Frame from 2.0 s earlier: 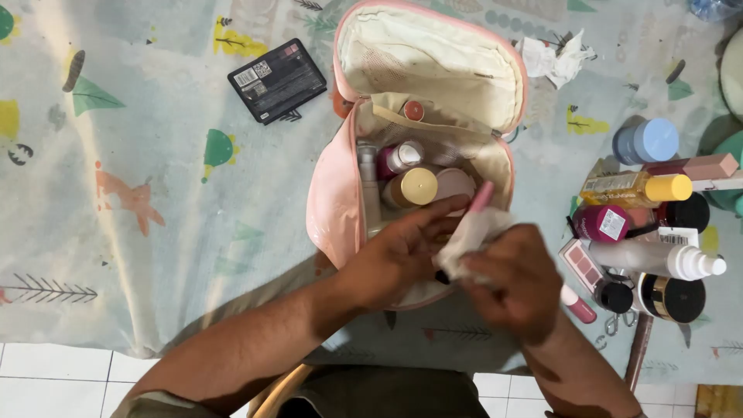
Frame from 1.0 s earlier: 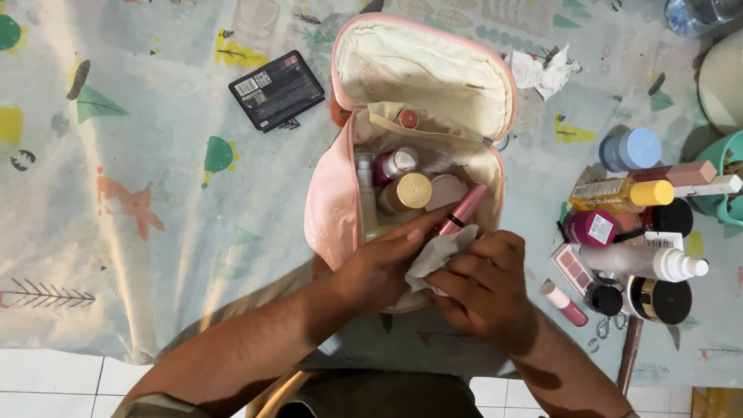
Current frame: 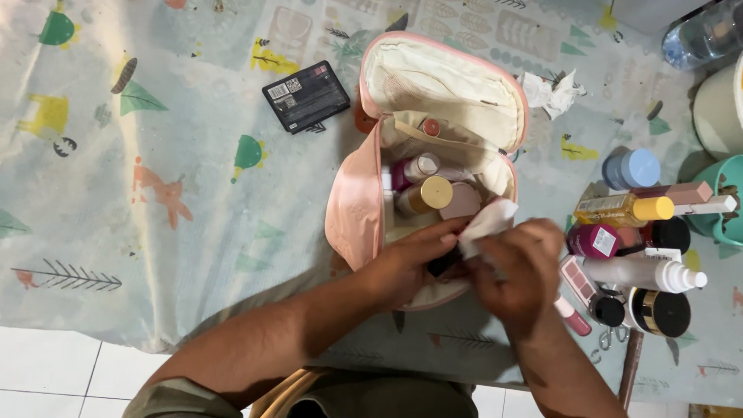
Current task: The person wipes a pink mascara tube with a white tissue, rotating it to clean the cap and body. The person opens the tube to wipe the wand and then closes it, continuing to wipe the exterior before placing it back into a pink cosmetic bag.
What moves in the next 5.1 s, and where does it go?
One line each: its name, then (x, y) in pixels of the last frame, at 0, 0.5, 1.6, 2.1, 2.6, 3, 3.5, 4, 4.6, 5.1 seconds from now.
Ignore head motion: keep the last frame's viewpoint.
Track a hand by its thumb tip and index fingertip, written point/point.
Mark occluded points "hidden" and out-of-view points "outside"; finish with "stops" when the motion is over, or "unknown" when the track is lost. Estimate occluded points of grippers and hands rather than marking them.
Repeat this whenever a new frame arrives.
pink and black mascara tube: (455, 252) (456, 245) (456, 229) (453, 223) (462, 226) (466, 240) (470, 255) (480, 254) (484, 245) (465, 255)
white tissue: (488, 224) (489, 215) (492, 219) (484, 215) (494, 208) (502, 217) (495, 227) (503, 226) (510, 214) (487, 225)
left hand: (450, 237)/(474, 215) (445, 233)/(467, 213) (434, 229)/(459, 219) (433, 225)/(455, 209) (442, 224)/(468, 209) (448, 228)/(474, 216) (480, 292)/(482, 224) (481, 286)/(484, 228) (476, 281)/(485, 223) (459, 264)/(473, 214)
right hand: (474, 250)/(478, 243) (479, 244)/(476, 232) (480, 243)/(478, 234) (471, 240)/(467, 230) (487, 238)/(480, 227) (494, 237)/(491, 228) (480, 251)/(485, 235) (504, 246)/(500, 232) (509, 236)/(508, 224) (483, 250)/(483, 237)

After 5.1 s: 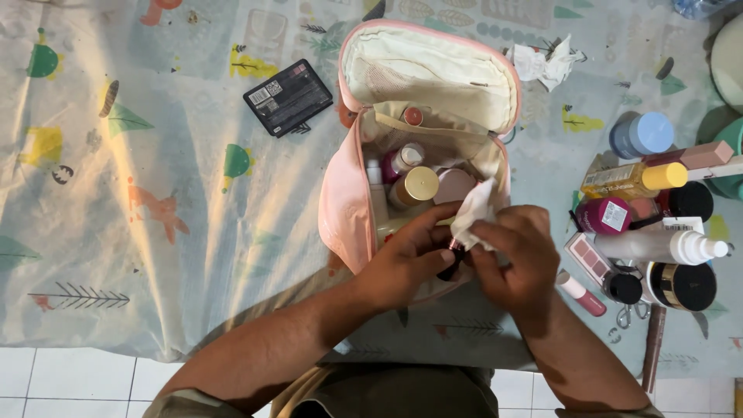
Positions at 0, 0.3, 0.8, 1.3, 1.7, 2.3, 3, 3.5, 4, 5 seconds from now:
pink and black mascara tube: (456, 245) (461, 239) (475, 242) (473, 249) (475, 241) (481, 243) (472, 219) (455, 219) (458, 231) (472, 219)
white tissue: (474, 214) (491, 199) (516, 205) (507, 219) (521, 209) (522, 195) (452, 244) (465, 223) (458, 239) (442, 249)
left hand: (451, 255)/(463, 202) (451, 257)/(465, 205) (462, 269)/(479, 222) (457, 262)/(479, 223) (455, 251)/(480, 200) (461, 254)/(486, 203) (437, 224)/(459, 189) (429, 221)/(460, 194) (424, 223)/(469, 192) (415, 224)/(473, 201)
right hand: (471, 240)/(470, 226) (486, 230)/(488, 216) (499, 233)/(509, 224) (501, 243)/(507, 234) (501, 229)/(500, 217) (521, 214)/(517, 209) (454, 276)/(446, 266) (475, 243)/(462, 231) (470, 264)/(464, 242) (453, 271)/(443, 250)

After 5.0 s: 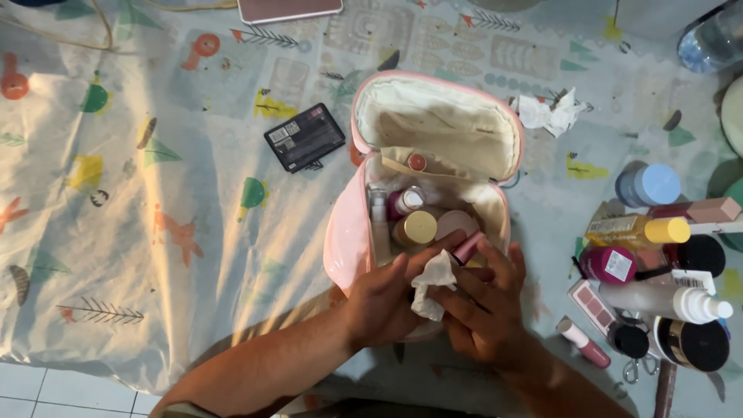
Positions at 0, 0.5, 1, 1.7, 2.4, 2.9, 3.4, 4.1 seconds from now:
pink and black mascara tube: (457, 258) (448, 279) (437, 280) (437, 271) (439, 273) (429, 278) (431, 293) (456, 289)
white tissue: (433, 284) (446, 291) (443, 295) (454, 281) (480, 250) (454, 268) (460, 272) (475, 255)
left hand: (402, 260)/(462, 240) (411, 275)/(467, 249) (413, 275)/(456, 251) (412, 274)/(454, 247) (423, 270)/(463, 249) (393, 247)/(445, 251) (408, 264)/(456, 254) (415, 269)/(465, 257)
right hand: (444, 307)/(433, 286) (448, 314)/(448, 292) (448, 320)/(446, 298) (449, 298)/(448, 288) (477, 267)/(477, 257) (449, 286)/(448, 269) (462, 287)/(459, 284) (484, 271)/(481, 252)

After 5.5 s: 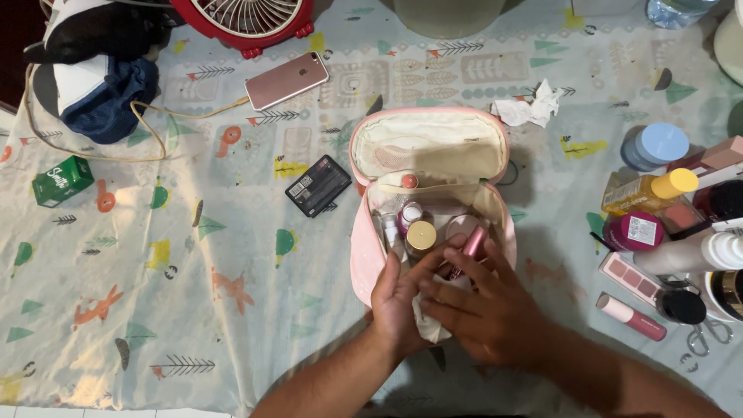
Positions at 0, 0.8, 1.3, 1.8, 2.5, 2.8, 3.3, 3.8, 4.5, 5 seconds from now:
pink and black mascara tube: (466, 258) (459, 269) (461, 266) (443, 239) (453, 196) (450, 195) (457, 191) (458, 206) (459, 183) (480, 182)
white tissue: (432, 323) (514, 252) (473, 223) (477, 247) (491, 192) (482, 193) hidden hidden (474, 130) (461, 126)
left hand: (392, 251)/(462, 241) (439, 296)/(460, 243) (446, 289)/(451, 257) (454, 260)/(446, 228) (435, 204)/(449, 184) (434, 203)/(447, 185) (463, 209)/(452, 194) (445, 194)/(453, 205) (439, 181)/(460, 175) (456, 196)/(490, 198)
right hand: (447, 321)/(425, 302) (530, 264)/(508, 248) (503, 256)/(482, 234) (480, 210)/(478, 241) (496, 148)/(501, 185) (483, 160)/(495, 186) (503, 133)/(503, 190) (470, 179)/(507, 205) (478, 170)/(474, 151) (509, 124)/(473, 131)

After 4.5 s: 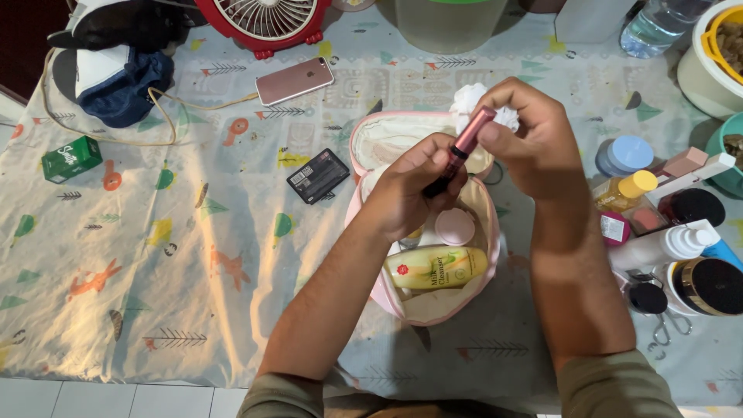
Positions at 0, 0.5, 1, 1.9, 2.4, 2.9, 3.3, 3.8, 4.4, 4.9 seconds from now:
pink and black mascara tube: (459, 152) (476, 155) (483, 162) (488, 175) (485, 176) (486, 179) (483, 168) (480, 167) (476, 167) (487, 172)
white tissue: (474, 104) (463, 103) (488, 89) (498, 102) (497, 102) (505, 115) (493, 100) (482, 103) (477, 106) (499, 98)
left hand: (442, 151)/(459, 150) (454, 170)/(483, 173) (464, 175)/(492, 174) (472, 201)/(481, 177) (474, 211)/(472, 178) (469, 211)/(473, 177) (464, 178)/(491, 178) (463, 170)/(493, 176) (459, 170)/(487, 172) (468, 190)/(484, 175)
right hand: (476, 135)/(472, 126) (502, 101)/(473, 110) (533, 99)/(505, 90) (531, 136)/(501, 120) (526, 132)/(498, 118) (524, 166)/(499, 137) (517, 126)/(493, 116) (509, 123)/(482, 117) (503, 128)/(477, 121) (526, 125)/(500, 112)

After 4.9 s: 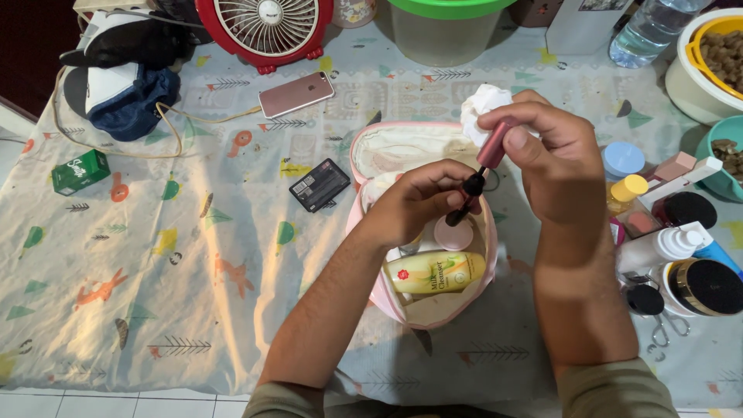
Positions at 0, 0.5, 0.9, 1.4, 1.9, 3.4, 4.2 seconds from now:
pink and black mascara tube: (476, 181) (475, 181) (473, 185) (471, 182) (461, 179) (462, 173) (473, 168)
white tissue: (484, 111) (491, 111) (490, 119) (480, 124) (460, 130) (477, 129) (486, 112)
left hand: (460, 199)/(474, 184) (456, 200)/(472, 184) (455, 206)/(465, 188) (455, 203)/(464, 183) (449, 189)/(463, 178) (455, 182)/(463, 169) (463, 193)/(468, 170)
right hand: (510, 136)/(486, 124) (508, 146)/(487, 131) (502, 160)/(484, 138) (492, 162)/(473, 142) (477, 153)/(456, 143) (472, 141)/(502, 160) (492, 137)/(479, 125)

